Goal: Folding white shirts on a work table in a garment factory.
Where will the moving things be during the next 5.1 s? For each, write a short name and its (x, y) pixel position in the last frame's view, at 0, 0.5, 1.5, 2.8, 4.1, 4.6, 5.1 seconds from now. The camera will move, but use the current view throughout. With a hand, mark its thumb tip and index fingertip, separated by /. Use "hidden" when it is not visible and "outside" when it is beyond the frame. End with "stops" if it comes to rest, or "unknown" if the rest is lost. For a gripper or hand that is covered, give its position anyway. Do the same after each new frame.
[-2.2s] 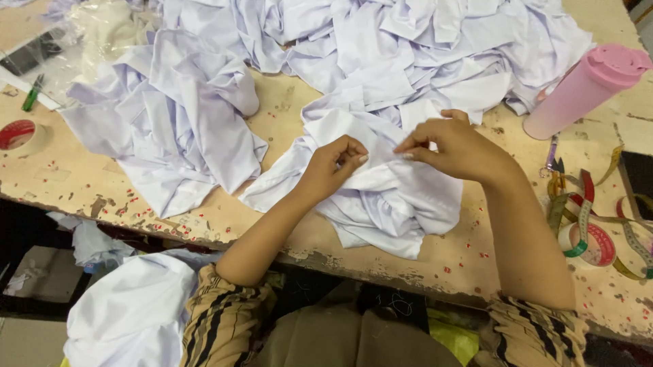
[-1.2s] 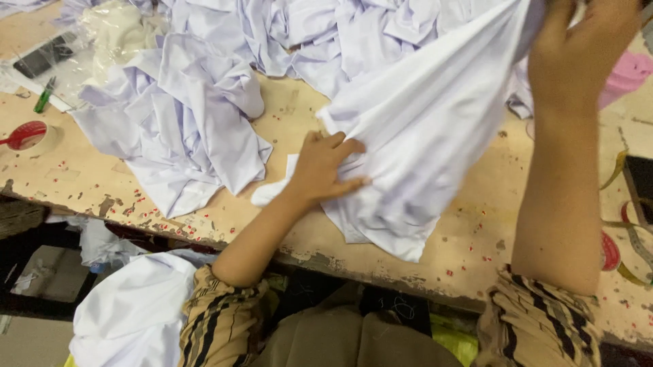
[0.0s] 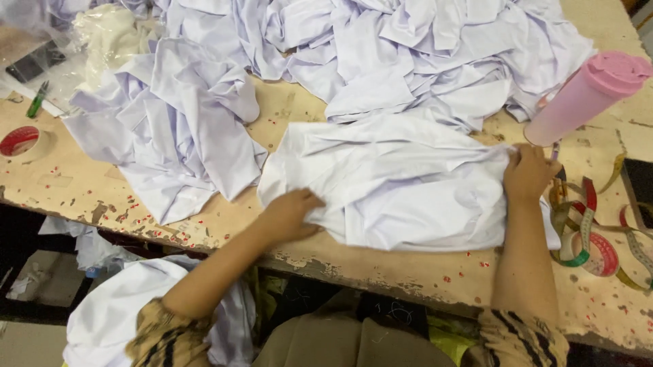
white shirt: (398, 186) (394, 200) (408, 203) (382, 150) (356, 182) (379, 131) (384, 135)
left hand: (319, 229)/(325, 202) (299, 186)/(298, 187) (251, 143)/(247, 142) (259, 189)/(265, 176) (322, 151)/(317, 136) (278, 74)/(252, 42) (313, 142)/(317, 138)
right hand: (517, 156)/(514, 150) (511, 158)/(510, 155) (571, 147)/(574, 146) (405, 225)/(389, 213) (408, 190)/(412, 168) (540, 91)/(563, 77) (452, 163)/(454, 153)

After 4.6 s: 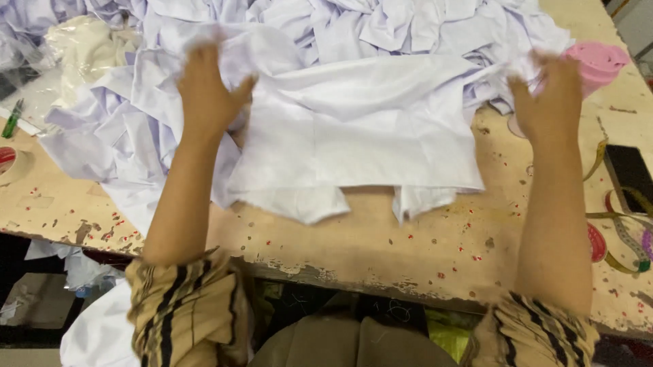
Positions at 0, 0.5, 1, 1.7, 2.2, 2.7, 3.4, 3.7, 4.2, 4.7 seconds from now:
white shirt: (357, 133) (364, 135) (344, 156) (342, 172) (357, 190) (364, 200) (381, 184) (393, 187) (378, 182) (378, 192)
left hand: (252, 81)/(222, 50) (292, 147)/(297, 143) (288, 208)/(288, 195) (303, 235)/(314, 220) (253, 168)/(248, 155) (246, 131)/(229, 121) (294, 149)/(297, 144) (324, 181)/(307, 175) (292, 145)/(288, 128) (316, 171)/(315, 165)
right hand: (511, 83)/(533, 69) (433, 160)/(434, 149) (415, 202)/(413, 170) (372, 178)/(366, 164) (464, 142)/(466, 129) (473, 137)/(477, 122) (455, 154)/(448, 132) (462, 170)/(457, 156) (456, 151)/(452, 140) (412, 169)/(409, 161)

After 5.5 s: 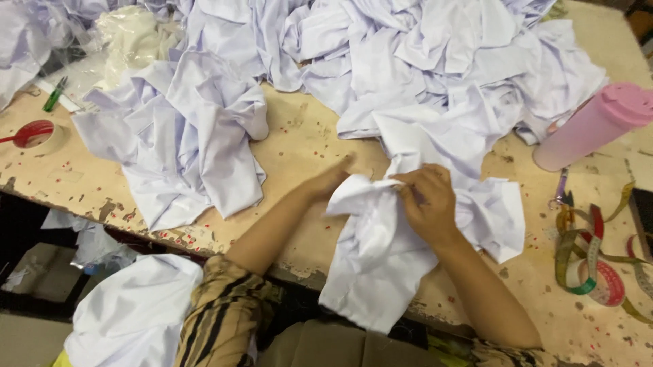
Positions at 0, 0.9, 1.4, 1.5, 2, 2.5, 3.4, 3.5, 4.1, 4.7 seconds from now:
white shirt: (413, 209) (423, 222) (409, 205) (402, 201) (400, 199) (402, 211) stops
left hand: (353, 154)/(366, 183) (411, 187)/(390, 192) (361, 133)/(347, 127) (350, 148)/(333, 154) (354, 156)/(348, 142) (351, 189)/(350, 158) (344, 201)/(346, 182) (344, 205)/(343, 178) (336, 179)/(339, 175) (364, 186)/(367, 172)
right hand: (394, 185)/(393, 181) (366, 224)/(366, 221) (369, 206)/(366, 203) (364, 214)/(361, 211) (369, 218)/(364, 213) (393, 189)/(390, 190) (392, 199)/(390, 188) (392, 196)/(391, 187) (402, 181)/(400, 177) (413, 184)/(411, 176)

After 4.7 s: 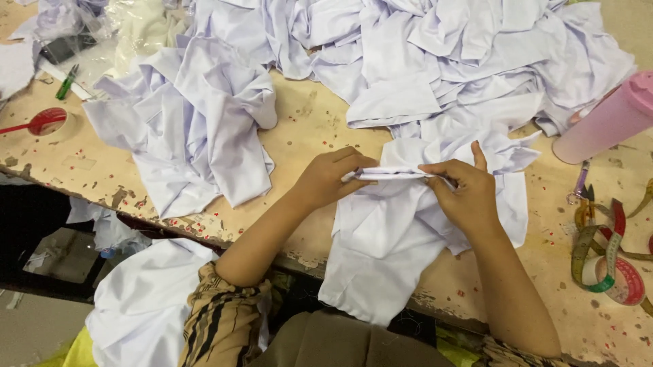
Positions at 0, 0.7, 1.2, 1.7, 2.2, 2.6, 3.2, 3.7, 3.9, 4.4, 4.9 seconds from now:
white shirt: (413, 209) (418, 214) (413, 212) (412, 213) (407, 210) (407, 212) (400, 213) (399, 205) (384, 205) (390, 203) (398, 203)
left hand: (373, 180)/(376, 165) (348, 182)/(353, 186) (354, 156)/(357, 159) (352, 162)/(353, 163) (354, 164)/(354, 166) (366, 181)/(371, 157) (378, 175)/(382, 170) (363, 142)/(365, 139) (359, 148)/(359, 147) stops
right hand: (424, 178)/(422, 170) (511, 155)/(533, 141) (482, 181)/(482, 174) (438, 185)/(434, 168) (431, 207)/(434, 201) (426, 192)/(428, 180) (535, 154)/(529, 153) (561, 134)/(580, 122) (484, 146)/(509, 125) (450, 223)/(462, 235) (515, 146)/(522, 154)

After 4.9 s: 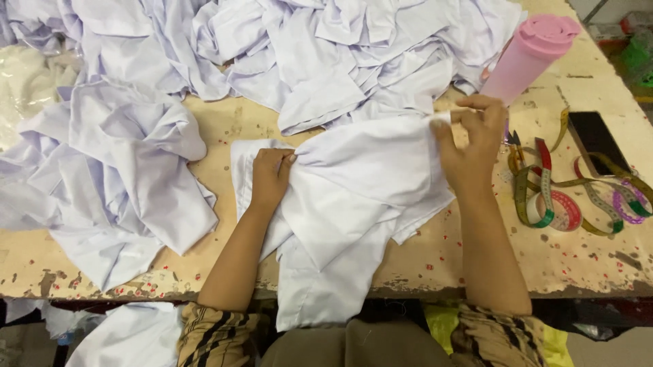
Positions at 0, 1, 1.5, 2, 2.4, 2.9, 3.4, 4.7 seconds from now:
white shirt: (347, 204) (343, 199) (353, 200) (331, 211) (338, 209) (330, 215) (343, 187) (374, 185)
left hand: (294, 153)/(296, 153) (291, 154)/(292, 153) (256, 147)/(266, 145) (289, 154)/(290, 148) (290, 153)/(292, 146) (271, 136)/(271, 129) (240, 112)/(237, 113) (261, 196)/(250, 177)
right hand: (436, 122)/(444, 128) (407, 120)/(419, 107) (493, 129)/(505, 118) (358, 247)/(348, 217) (405, 154)/(411, 137) (357, 190)/(358, 175) (504, 128)/(504, 116) (301, 214)/(299, 199)

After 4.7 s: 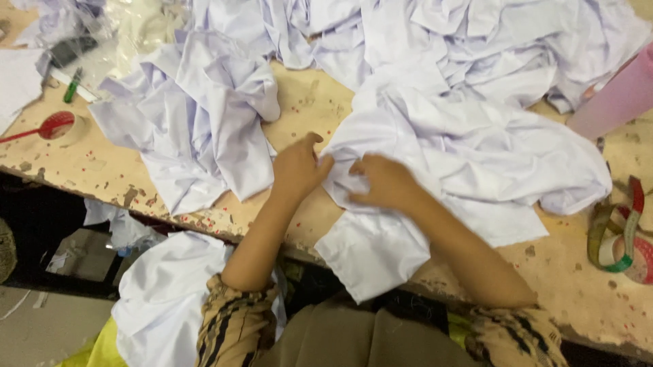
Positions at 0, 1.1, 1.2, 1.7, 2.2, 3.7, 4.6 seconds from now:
white shirt: (439, 178) (430, 172) (431, 175) (433, 173) (406, 172) (387, 183) (384, 186)
left hand: (327, 163)/(320, 144) (333, 183)/(335, 174) (328, 183)/(330, 177) (326, 181)/(325, 177) (360, 137)/(348, 131) (378, 164)/(377, 137) (415, 195)/(406, 144)
right hand: (358, 190)/(359, 175) (342, 169)/(340, 169) (344, 170)/(342, 173) (368, 157)/(368, 153) (460, 172)/(460, 156) (490, 185)/(491, 177) (476, 195)/(482, 175)

